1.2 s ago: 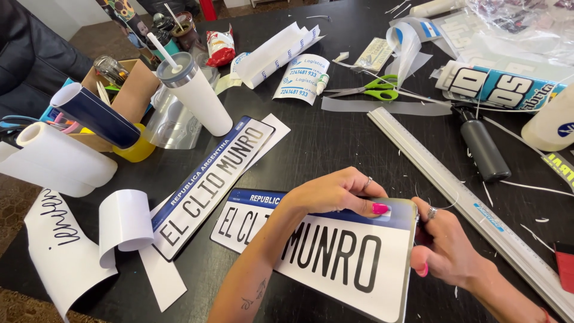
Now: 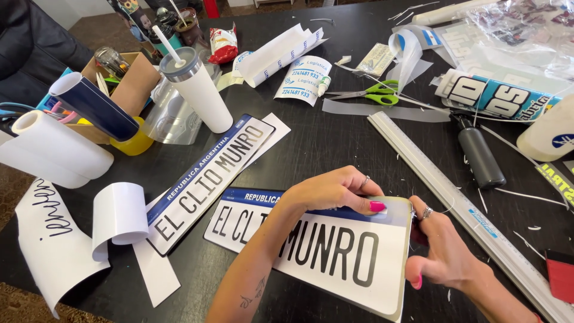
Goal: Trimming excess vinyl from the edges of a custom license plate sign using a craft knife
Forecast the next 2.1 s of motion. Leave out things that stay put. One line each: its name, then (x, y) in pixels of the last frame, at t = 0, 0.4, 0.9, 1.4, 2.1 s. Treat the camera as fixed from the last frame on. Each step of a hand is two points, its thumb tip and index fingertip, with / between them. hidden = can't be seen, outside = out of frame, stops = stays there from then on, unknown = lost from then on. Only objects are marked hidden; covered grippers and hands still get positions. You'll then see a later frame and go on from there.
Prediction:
right hand: (402, 268)/(420, 233) (411, 262)/(397, 235) (414, 259)/(413, 236) (413, 264)/(422, 236) (418, 262)/(417, 236)

